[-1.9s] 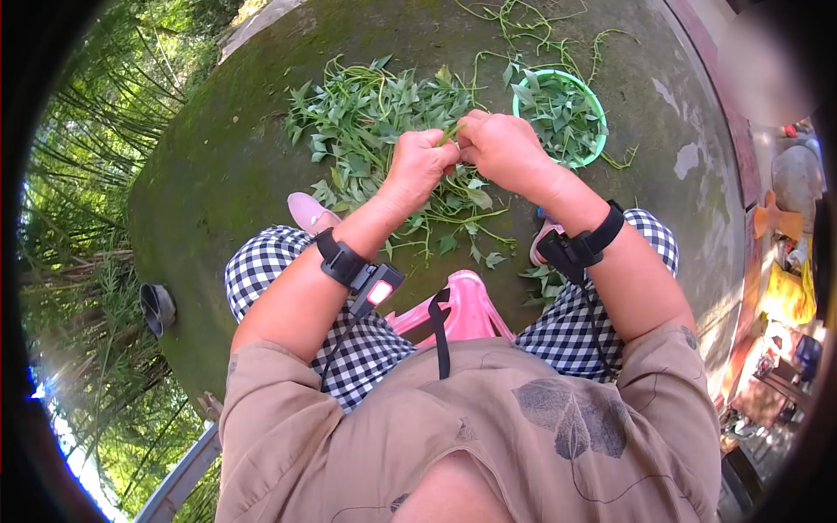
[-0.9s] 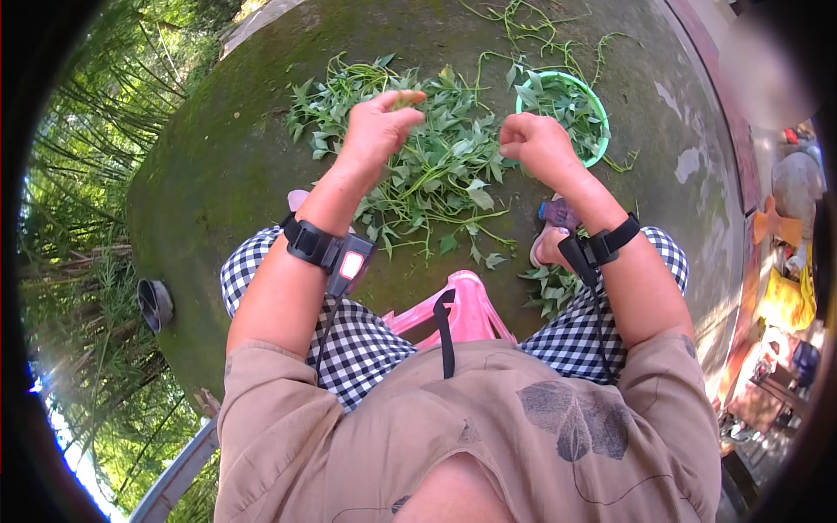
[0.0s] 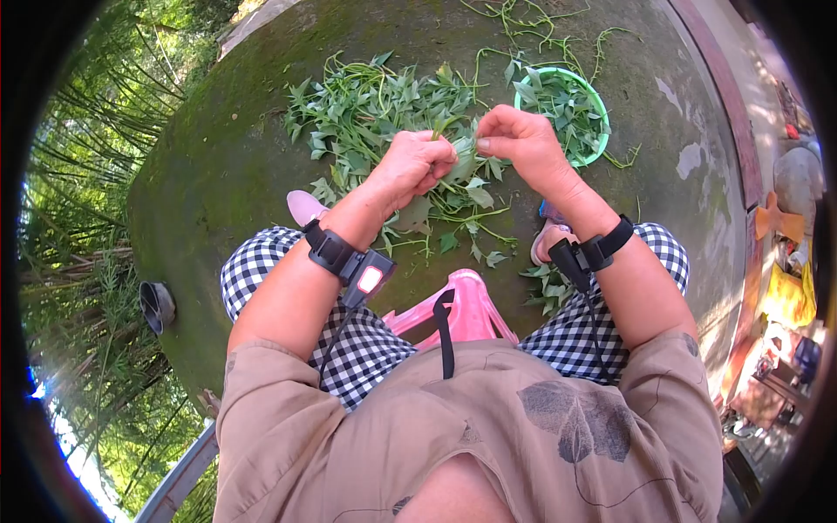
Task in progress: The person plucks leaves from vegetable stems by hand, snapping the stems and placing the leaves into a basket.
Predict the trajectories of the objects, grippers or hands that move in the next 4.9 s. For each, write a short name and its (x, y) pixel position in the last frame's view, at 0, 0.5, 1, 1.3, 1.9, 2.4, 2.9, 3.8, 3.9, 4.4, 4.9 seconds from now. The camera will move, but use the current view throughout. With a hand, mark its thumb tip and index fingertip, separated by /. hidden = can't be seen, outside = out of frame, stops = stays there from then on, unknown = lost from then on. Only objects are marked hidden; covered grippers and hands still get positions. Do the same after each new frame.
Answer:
leafy green vegetable stem: (442, 135) (420, 168) (430, 150) (422, 148) (428, 136) (442, 136) (443, 139) (428, 167) (442, 193) (454, 218) (439, 198)
green leaf with stalk: (463, 154) (573, 115) (567, 136) (567, 136) hidden hidden hidden hidden hidden hidden hidden
left hand: (454, 154)/(451, 158) (435, 150)/(436, 157) (430, 118)/(439, 120) (424, 116)/(434, 116) (449, 137)/(449, 141) (452, 139)/(445, 150) (455, 147)/(450, 152) (436, 174)/(435, 177) (453, 210)/(460, 192) (481, 205)/(488, 222) (441, 185)/(443, 203)
right hand: (483, 145)/(483, 138) (594, 104)/(605, 90) (458, 140)/(453, 130) (442, 142)/(438, 131) (478, 139)/(484, 130) (471, 147)/(480, 143) (466, 159)/(474, 154) (558, 101)/(559, 103) (583, 103)/(586, 103) (546, 128)/(544, 122) (516, 155)/(517, 150)

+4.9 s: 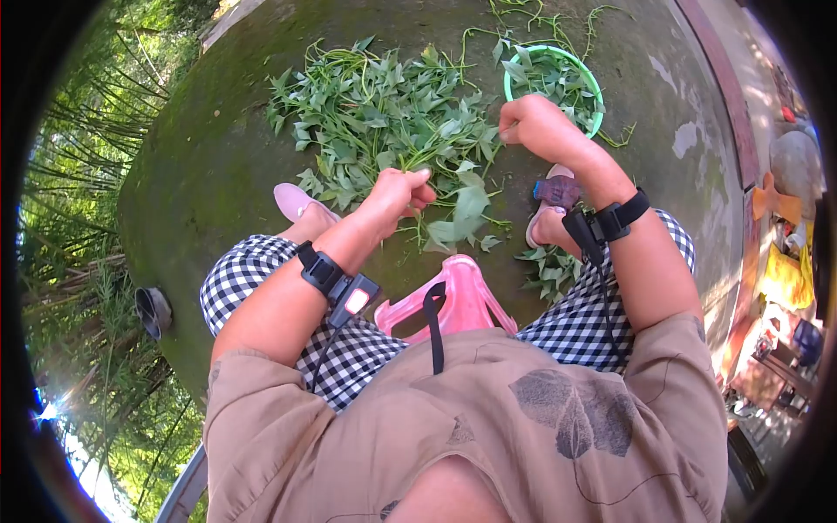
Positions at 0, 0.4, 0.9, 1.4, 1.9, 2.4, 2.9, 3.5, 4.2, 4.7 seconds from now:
leafy green vegetable stem: (425, 186) (413, 169) (423, 144) (393, 119) (399, 125) (406, 130) (406, 132) (406, 154) (429, 172) (424, 117)
left hand: (426, 172)/(430, 191) (439, 163)/(428, 176) (447, 148)/(451, 156) (408, 118)/(418, 124) (413, 130)/(411, 138) (419, 137)/(419, 141) (418, 137)/(410, 146) (414, 167)/(407, 175) (434, 194)/(424, 191) (451, 125)/(447, 129)
right hand: (506, 137)/(507, 132) (484, 131)/(489, 132) (443, 124)/(438, 126) (455, 133)/(451, 128) (441, 139)/(443, 128) (435, 146)/(438, 141) (430, 136)/(432, 133) (512, 48)/(509, 49) (521, 59)/(518, 60) (493, 64)/(493, 65)

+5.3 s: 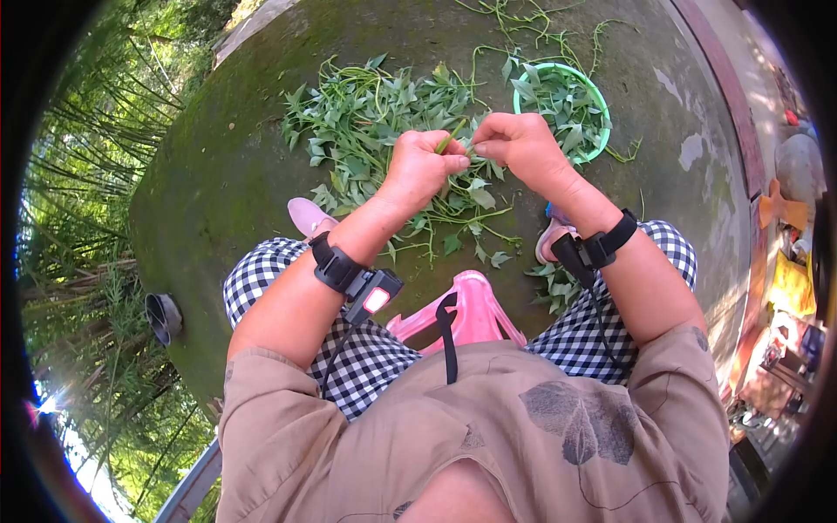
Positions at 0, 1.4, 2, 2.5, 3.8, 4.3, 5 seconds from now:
leafy green vegetable stem: (449, 146) (430, 152) (430, 157) (385, 142) (423, 157) (431, 135) (442, 88)
left hand: (467, 158)/(464, 157) (460, 153)/(457, 154) (459, 156)/(455, 157) (389, 110)/(387, 112) (428, 116)/(447, 123) (421, 115)/(438, 114) (395, 107)/(403, 104)
right hand: (481, 148)/(480, 144) (470, 153)/(476, 149) (472, 159)/(477, 156) (494, 216)/(483, 212) (452, 197)/(452, 194) (456, 151)/(462, 147) (462, 111)/(464, 105)

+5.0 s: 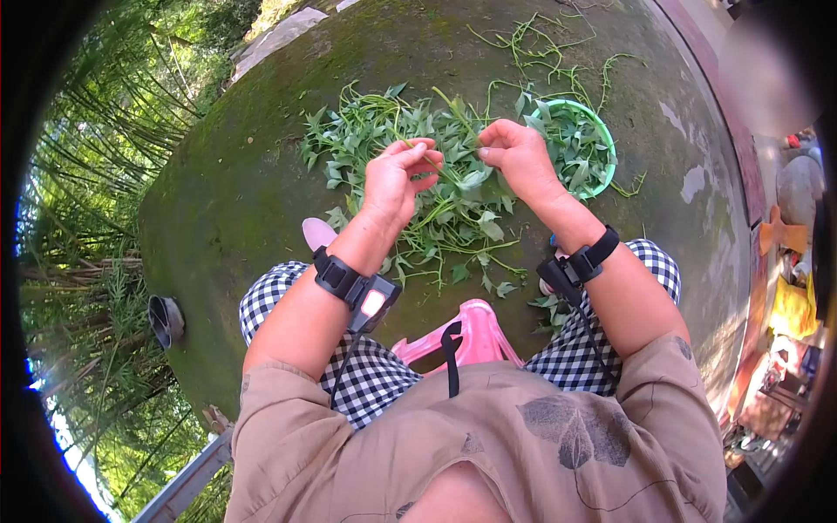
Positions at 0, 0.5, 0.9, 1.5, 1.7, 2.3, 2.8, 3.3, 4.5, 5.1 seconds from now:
leafy green vegetable stem: (464, 128) (433, 143) (429, 149) (430, 147) (432, 150) (430, 152) (407, 151) (398, 152) (437, 161) (442, 163)
left hand: (421, 144)/(428, 141) (417, 130)/(422, 132) (429, 137)/(439, 138) (446, 158)/(444, 163) (447, 163)/(441, 169) (443, 159)/(440, 166) (406, 153)/(404, 161) (399, 141)/(401, 144) (449, 173)/(448, 178) (450, 177)/(448, 184)
right hand: (481, 151)/(483, 146) (481, 171)/(480, 160) (464, 156)/(465, 149) (467, 162)/(464, 157) (465, 165)/(464, 159) (463, 157)/(467, 154) (538, 113)/(538, 112) (520, 125)/(510, 123) (466, 179)/(465, 170) (463, 181)/(464, 174)

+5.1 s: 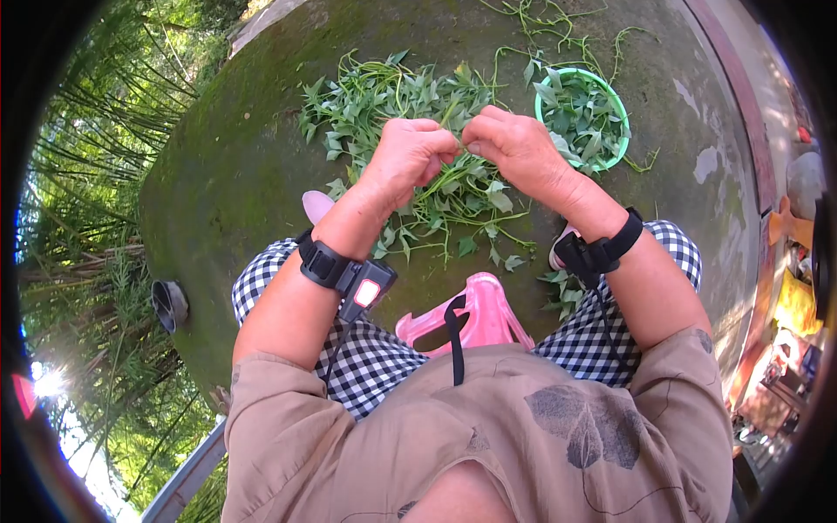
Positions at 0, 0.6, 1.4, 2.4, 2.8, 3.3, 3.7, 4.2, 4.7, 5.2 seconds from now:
leafy green vegetable stem: (447, 128) (441, 136) (430, 138) (485, 265) (481, 245) (484, 261) (463, 300) (496, 340) (477, 300) (460, 262)
left hand: (456, 143)/(454, 151) (451, 142)/(453, 150) (434, 142)/(439, 148) (478, 269)/(476, 267) (482, 252)/(474, 253) (471, 271)/(489, 261) (484, 308)/(485, 302) (516, 355)/(518, 338) (492, 316)/(488, 314) (477, 273)/(470, 271)
right hand: (471, 148)/(472, 140) (473, 146)/(470, 134) (548, 79)/(545, 80) (595, 64)/(592, 67) (582, 63)/(582, 67) (603, 74)/(605, 82) (668, 235)/(661, 228) (575, 302)/(571, 301) (523, 307)/(517, 301) (496, 271)/(494, 261)

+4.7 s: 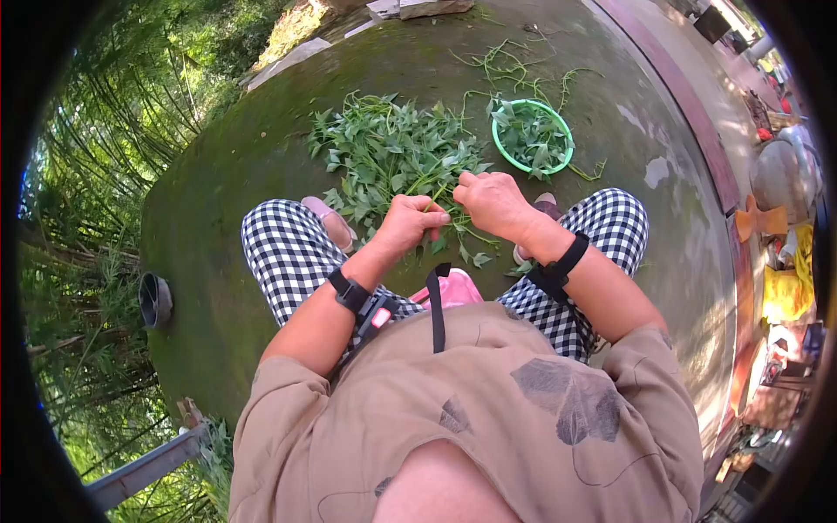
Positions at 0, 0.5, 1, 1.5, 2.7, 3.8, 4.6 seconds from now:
leafy green vegetable stem: (435, 201) (422, 165) (421, 148) (427, 144) (401, 147) (424, 165) (425, 175)
left hand: (449, 216)/(446, 218) (434, 174)/(429, 176) (437, 156)/(434, 157) (444, 150)/(442, 151) (395, 131)/(398, 133) (433, 158)/(438, 162) (429, 152)/(442, 164)
right hand: (471, 205)/(466, 201) (445, 167)/(445, 165) (499, 97)/(497, 99) (510, 107)/(507, 95) (448, 163)/(453, 161) (476, 176)/(475, 176) (556, 99)/(559, 99)

